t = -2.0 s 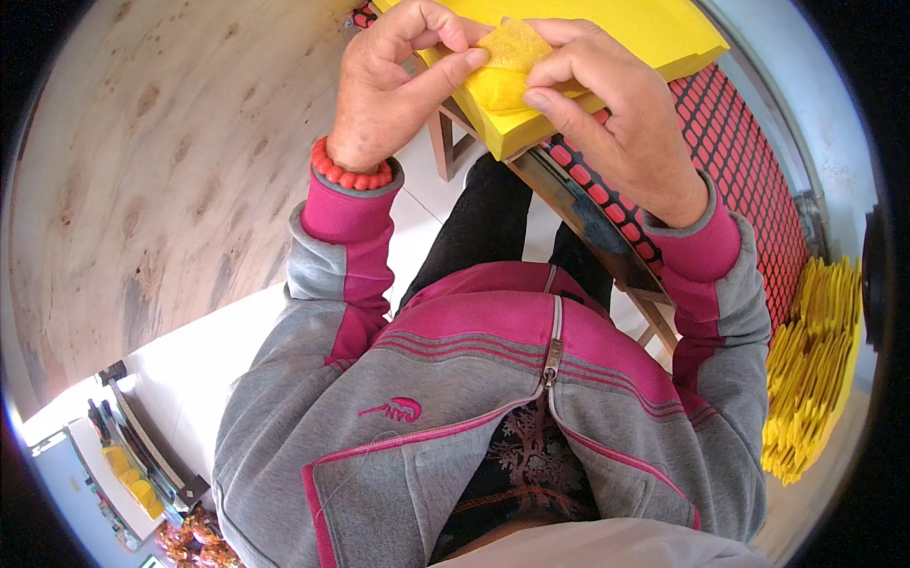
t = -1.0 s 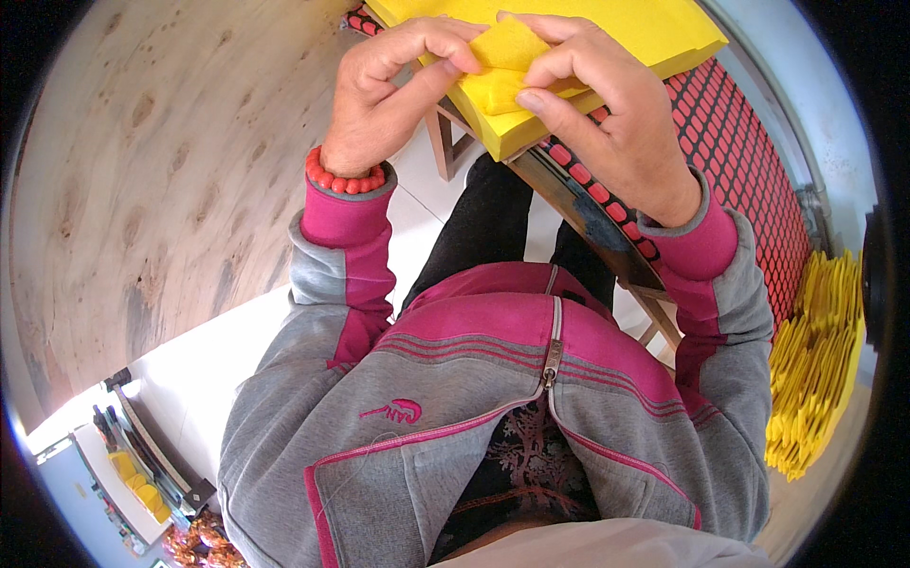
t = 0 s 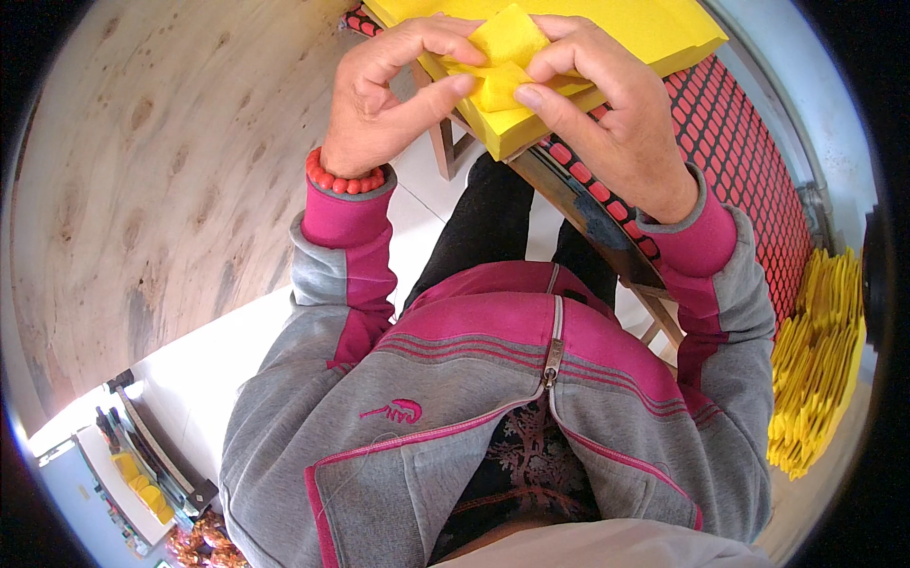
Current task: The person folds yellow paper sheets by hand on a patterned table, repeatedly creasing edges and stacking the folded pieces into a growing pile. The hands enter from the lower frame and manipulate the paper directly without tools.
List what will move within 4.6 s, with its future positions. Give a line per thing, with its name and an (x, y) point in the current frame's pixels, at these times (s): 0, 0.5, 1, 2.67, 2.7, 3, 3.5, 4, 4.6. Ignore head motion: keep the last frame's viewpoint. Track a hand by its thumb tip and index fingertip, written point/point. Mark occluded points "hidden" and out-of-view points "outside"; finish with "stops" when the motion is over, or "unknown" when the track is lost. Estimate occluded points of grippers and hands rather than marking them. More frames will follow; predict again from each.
yellow paper sheets: (510, 43) (509, 42) (510, 42) (517, 68) (509, 67) (490, 70) (540, 35) (545, 26) (526, 26)
left hand: (448, 77)/(458, 65) (455, 65)/(455, 49) (444, 66)/(468, 64) (429, 41)/(427, 30) (427, 37)/(423, 26) (431, 20)/(417, 8) (456, 65)/(481, 64) (450, 60)/(493, 54) (448, 53)/(490, 51)
right hand: (531, 91)/(540, 75) (526, 91)/(542, 71) (529, 93)/(541, 81) (610, 56)/(591, 40) (623, 69)/(605, 52) (560, 290)/(562, 279) (609, 232)/(617, 218) (581, 283)/(590, 264) (534, 121)/(528, 95)

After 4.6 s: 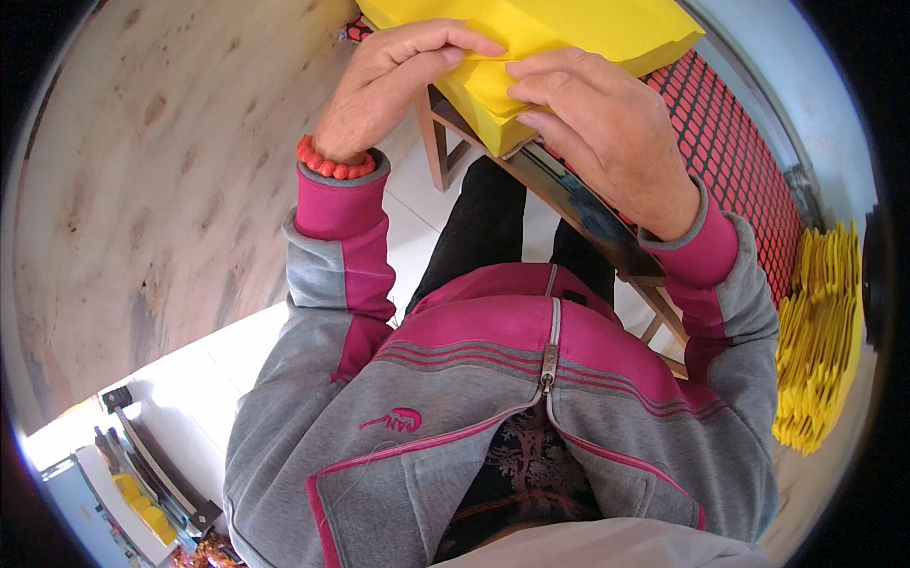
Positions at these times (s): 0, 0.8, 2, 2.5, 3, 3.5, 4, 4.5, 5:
left hand: (451, 54)/(488, 52) (440, 71)/(480, 65) (472, 58)/(467, 53) (472, 60)/(466, 50) (471, 58)/(463, 47) (464, 57)/(451, 48) (450, 55)/(473, 50) (457, 89)/(477, 66) (458, 97)/(469, 68)
right hand: (531, 112)/(526, 88) (526, 100)/(528, 80) (523, 117)/(546, 74) (527, 117)/(551, 75) (539, 110)/(560, 66) (577, 67)/(586, 48) (537, 104)/(536, 88) (535, 98)/(545, 83) (535, 97)/(549, 86)

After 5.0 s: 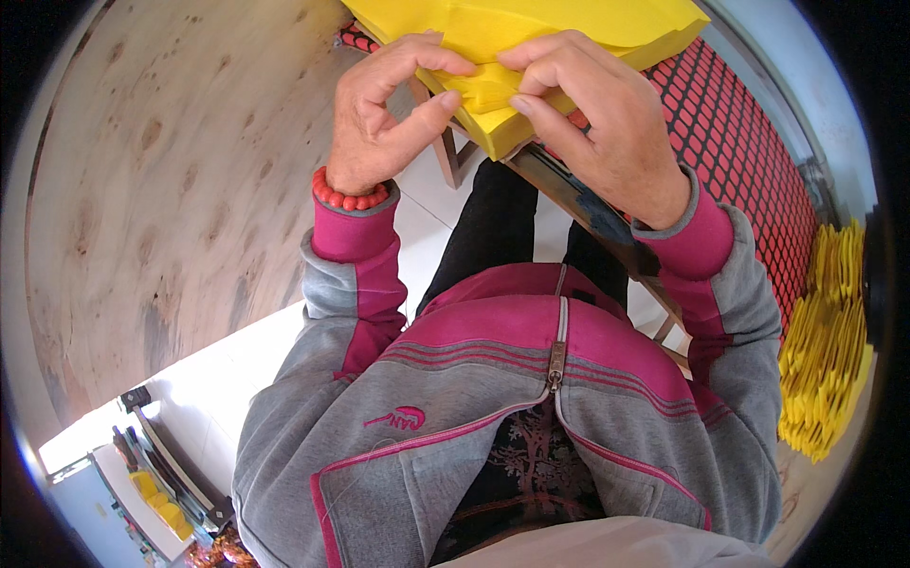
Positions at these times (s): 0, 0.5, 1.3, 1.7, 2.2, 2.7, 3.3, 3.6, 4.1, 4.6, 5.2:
yellow paper sheets: (495, 34) (494, 36) (496, 34) (503, 45) (487, 63) (516, 31) (513, 27) (514, 29) (505, 27) (494, 24) (489, 36)
left hand: (448, 103)/(458, 72) (452, 106)/(462, 74) (465, 98)/(470, 77) (462, 90)/(473, 73) (424, 40)/(418, 26) (479, 83)/(463, 61) (486, 94)/(473, 58) (486, 84)/(474, 63) (444, 53)/(443, 43) (441, 75)/(472, 67) (453, 66)/(449, 50)

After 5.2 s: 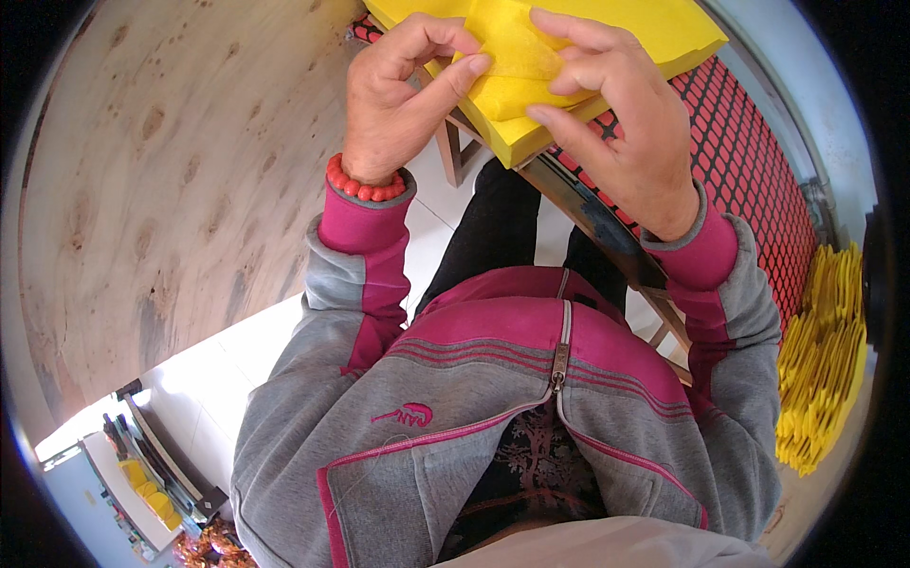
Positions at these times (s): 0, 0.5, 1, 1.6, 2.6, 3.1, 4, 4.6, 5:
yellow paper sheets: (515, 43) (511, 46) (512, 40) (512, 43) (514, 44) (514, 45) (534, 48) (529, 66) (553, 35)
left hand: (473, 70)/(471, 53) (465, 97)/(483, 77) (459, 65)/(455, 47) (472, 88)/(480, 70) (471, 88)/(480, 73) (448, 66)/(448, 54) (454, 65)/(450, 48) (453, 69)/(474, 57) (467, 70)/(502, 66)
right hand: (549, 101)/(563, 81) (545, 105)/(554, 90) (547, 101)/(563, 87) (546, 112)/(562, 97) (538, 106)/(564, 86) (539, 108)/(557, 92) (623, 110)/(642, 79) (610, 234)/(621, 212) (609, 222)/(624, 202)

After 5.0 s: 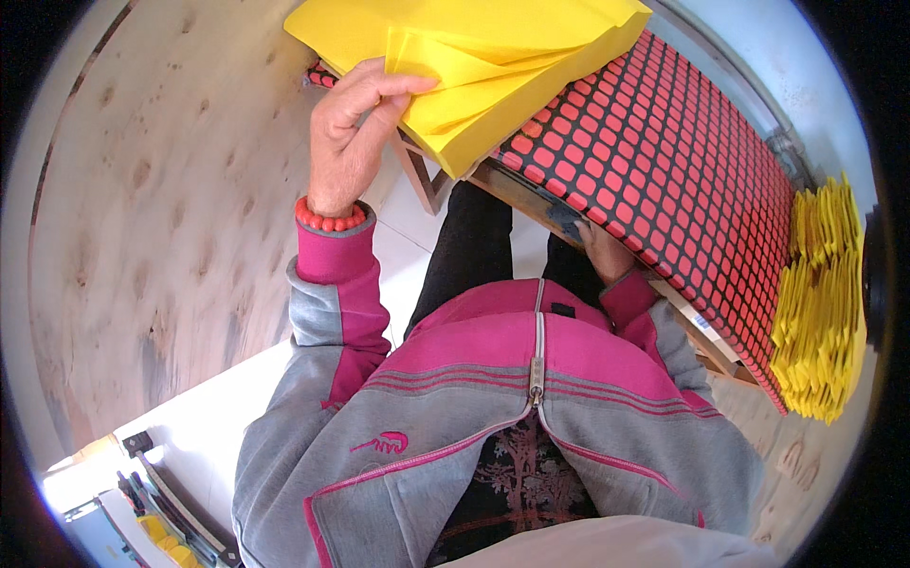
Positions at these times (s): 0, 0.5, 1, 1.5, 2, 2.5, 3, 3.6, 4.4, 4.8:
yellow paper sheets: (466, 48) (457, 53) (435, 55) (432, 68) (433, 66) (431, 67) (434, 67) stops
left hand: (398, 96)/(426, 87) (399, 99)/(428, 91) (397, 106)/(422, 93) (409, 100)/(404, 94) (387, 101)/(386, 92) (385, 105)/(396, 96) (391, 90)/(388, 80) (387, 122)/(407, 97) (385, 117)/(404, 95) (397, 112)/(407, 98)
right hand: (577, 219)/(588, 197) (544, 222)/(549, 207) (459, 123)/(458, 104) (464, 109)/(470, 82) (465, 111)/(471, 94) (462, 111)/(474, 90) (464, 111)/(472, 87) (467, 114)/(476, 92) (454, 116)/(465, 98) (457, 117)/(465, 99)

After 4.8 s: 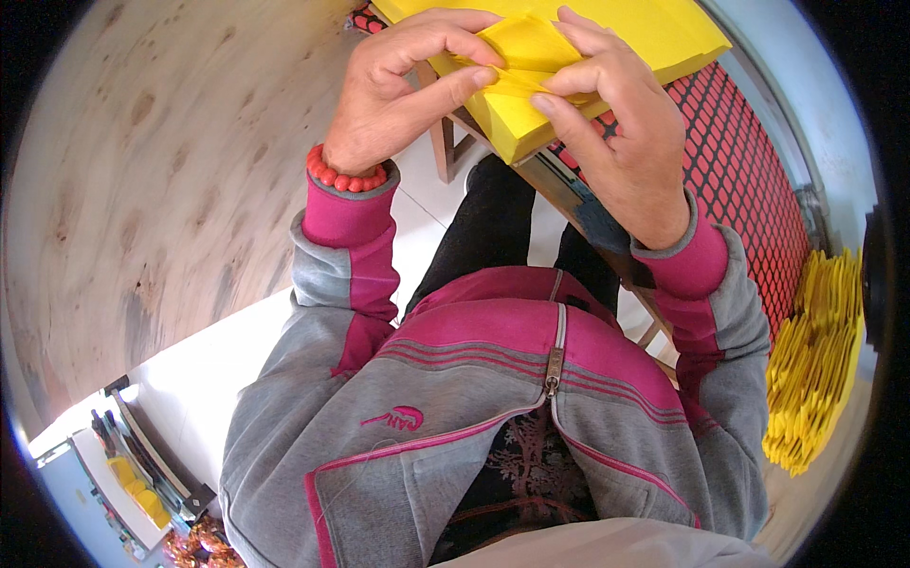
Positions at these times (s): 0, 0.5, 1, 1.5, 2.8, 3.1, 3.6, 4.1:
yellow paper sheets: (529, 45) (529, 41) (531, 35) (503, 82) (551, 36) (542, 36) (531, 45) (527, 51)
left hand: (467, 77)/(483, 64) (486, 74)/(484, 65) (486, 73)/(486, 57) (473, 38)/(457, 31) (464, 45)/(502, 43) (461, 70)/(499, 57) (480, 73)/(485, 60) (484, 61)/(489, 55)
right hand: (543, 101)/(559, 85) (549, 94)/(564, 71) (568, 76)/(588, 57) (530, 290)/(528, 274) (543, 131)/(538, 108) (542, 119)/(545, 102) (551, 108)/(566, 83) (544, 118)/(562, 99)

